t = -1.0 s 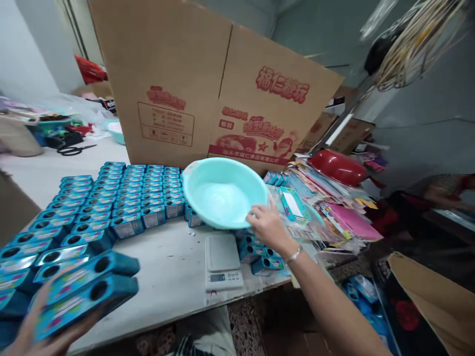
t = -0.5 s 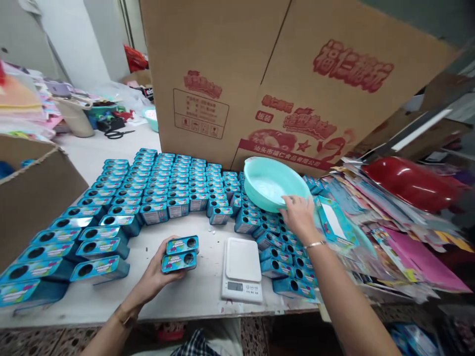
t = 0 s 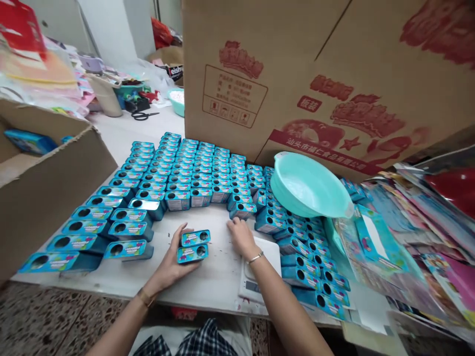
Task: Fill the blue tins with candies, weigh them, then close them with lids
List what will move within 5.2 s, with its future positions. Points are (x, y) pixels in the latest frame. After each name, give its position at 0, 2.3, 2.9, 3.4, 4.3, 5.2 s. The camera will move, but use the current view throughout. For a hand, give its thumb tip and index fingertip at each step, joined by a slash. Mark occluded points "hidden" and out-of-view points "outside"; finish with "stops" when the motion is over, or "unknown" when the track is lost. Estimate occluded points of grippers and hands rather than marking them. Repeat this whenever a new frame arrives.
blue candy tin: (196, 237) hidden hidden (296, 284) (275, 253) (275, 253)
blue candy tin: (192, 254) hidden hidden (301, 319) (275, 269) (219, 306)

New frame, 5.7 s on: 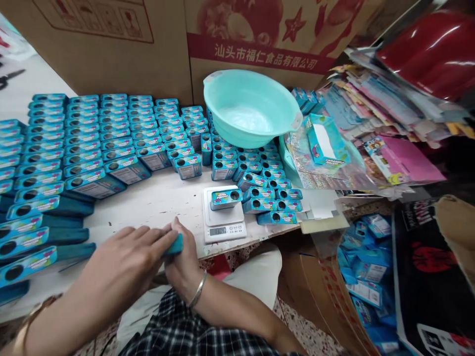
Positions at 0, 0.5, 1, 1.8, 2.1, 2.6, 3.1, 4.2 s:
blue candy tin: (169, 245) (169, 244) (168, 224) (161, 222) (159, 225) (163, 251) (177, 243) (166, 218)
handful of small white candies: hidden (189, 231) (255, 195) hidden hidden hidden hidden (252, 192)
left hand: (160, 251)/(180, 235) (167, 254)/(183, 227) (166, 233)/(158, 214) (160, 224)/(152, 213) (157, 230)/(148, 215) (153, 264)/(171, 235) (159, 254)/(187, 238) (168, 225)/(159, 212)
right hand: (180, 217)/(170, 232) (197, 204)/(188, 221) (267, 176)/(260, 181) (256, 167)/(248, 172) (266, 177)/(257, 184) (183, 217)/(171, 229) unknown

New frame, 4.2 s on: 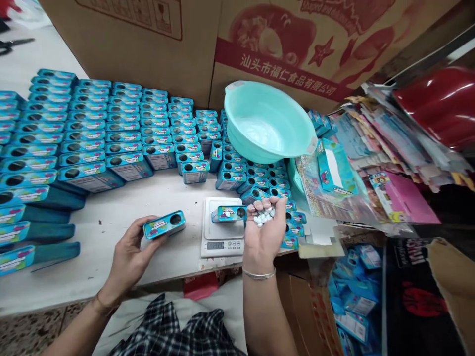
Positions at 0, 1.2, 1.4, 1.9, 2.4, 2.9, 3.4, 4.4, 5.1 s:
handful of small white candies: (263, 215) (287, 223) (291, 237) hidden hidden hidden (241, 288) hidden hidden
left hand: (166, 235)/(157, 219) (215, 225)/(210, 195) (207, 223)/(211, 203) (225, 224)/(235, 212) (232, 221)/(238, 218) (237, 220)/(238, 218) (233, 293)/(245, 287) (229, 233)/(230, 203) (217, 230)/(215, 197)
right hand: (287, 195)/(275, 202) (305, 199)/(307, 209) (314, 214)/(316, 221) (310, 222)/(308, 231) (302, 225)/(295, 234) (284, 227)/(282, 236) (246, 268)/(243, 272) (266, 220)/(262, 227) (287, 211)/(281, 207)

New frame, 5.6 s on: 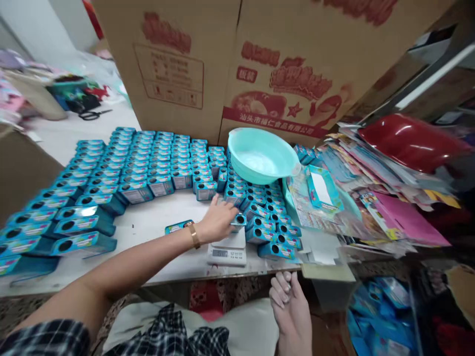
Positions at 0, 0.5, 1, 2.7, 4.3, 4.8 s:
turquoise plastic basin: (262, 155) (262, 155) (259, 156) (158, 226) hidden hidden
blue candy tin: (235, 220) (177, 190) (181, 185) hidden hidden hidden
blue candy tin: (178, 227) (178, 227) (178, 227) (120, 200) hidden hidden
left hand: (235, 226)/(237, 213) (179, 191)/(181, 186) (175, 187)/(181, 171) (118, 219)/(119, 190) unknown
right hand: (291, 272)/(289, 281) (279, 263)/(272, 262) (277, 146)/(272, 158) (199, 260)/(186, 273) outside (207, 254)/(195, 249)

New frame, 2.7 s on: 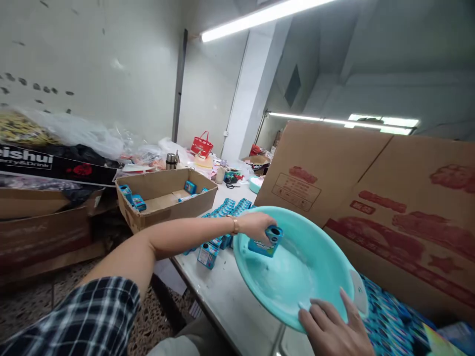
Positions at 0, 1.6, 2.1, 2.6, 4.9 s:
turquoise plastic basin: (297, 269) hidden hidden (212, 191) (212, 191)
blue candy tin: (266, 241) hidden hidden hidden (166, 194)
right hand: (311, 319)/(299, 319) (199, 271)/(202, 264) (307, 330)/(288, 319) (322, 309)/(297, 282) unknown

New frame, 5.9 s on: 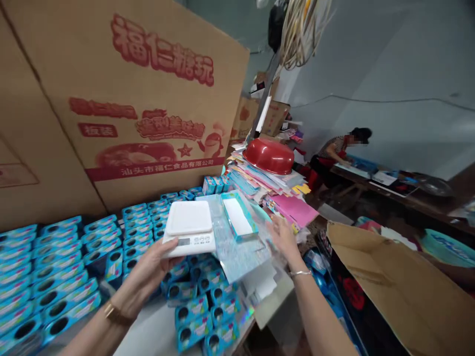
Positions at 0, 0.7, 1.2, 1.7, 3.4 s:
white digital scale: (189, 227) (216, 212) (219, 217) (203, 236) hidden
shiny plastic sheets with teal box: (236, 227) (244, 211) (242, 214) (241, 232) hidden
left hand: (180, 239)/(182, 230) (212, 226)/(204, 226) (220, 233)/(212, 235) (199, 256)/(198, 250) unknown
right hand: (268, 222)/(270, 216) (243, 210)/(254, 205) (249, 220)/(246, 220) (244, 227)/(245, 222) unknown

